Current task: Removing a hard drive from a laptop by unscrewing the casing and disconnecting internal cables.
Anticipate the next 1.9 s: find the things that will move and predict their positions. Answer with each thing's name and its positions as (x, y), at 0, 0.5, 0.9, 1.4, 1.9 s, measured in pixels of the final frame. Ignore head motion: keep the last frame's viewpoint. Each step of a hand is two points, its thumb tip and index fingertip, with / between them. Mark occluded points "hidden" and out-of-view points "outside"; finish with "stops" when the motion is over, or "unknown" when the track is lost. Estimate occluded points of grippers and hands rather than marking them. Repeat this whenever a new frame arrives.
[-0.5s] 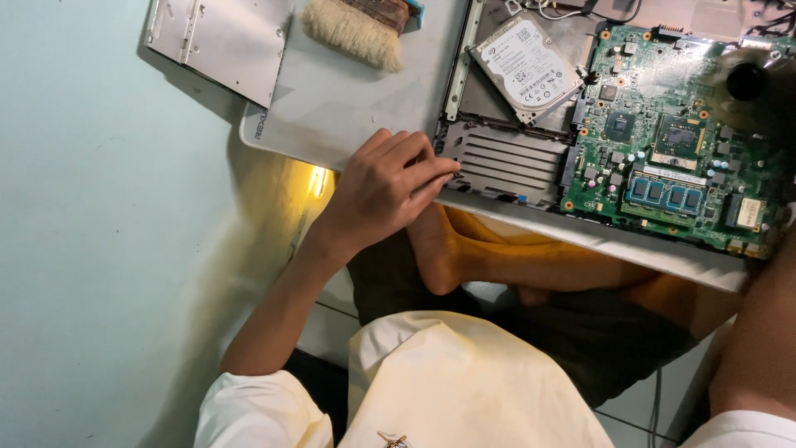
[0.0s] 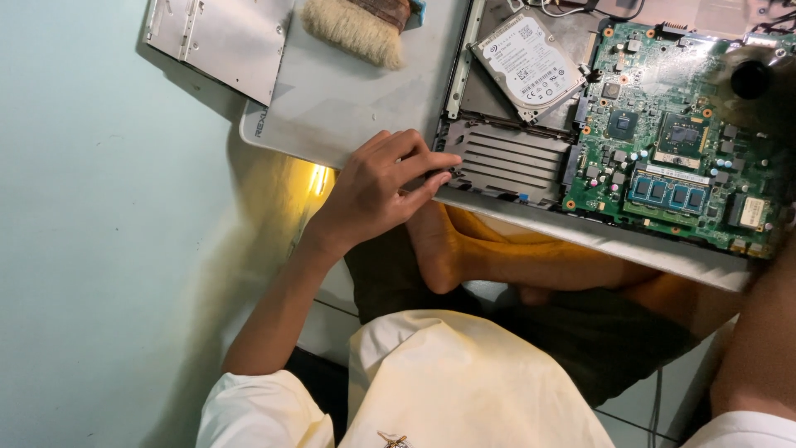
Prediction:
left hand: (447, 174)/(458, 162) (448, 169)/(464, 157) (489, 126)/(500, 108) (504, 143)/(514, 103) (500, 160)/(512, 133)

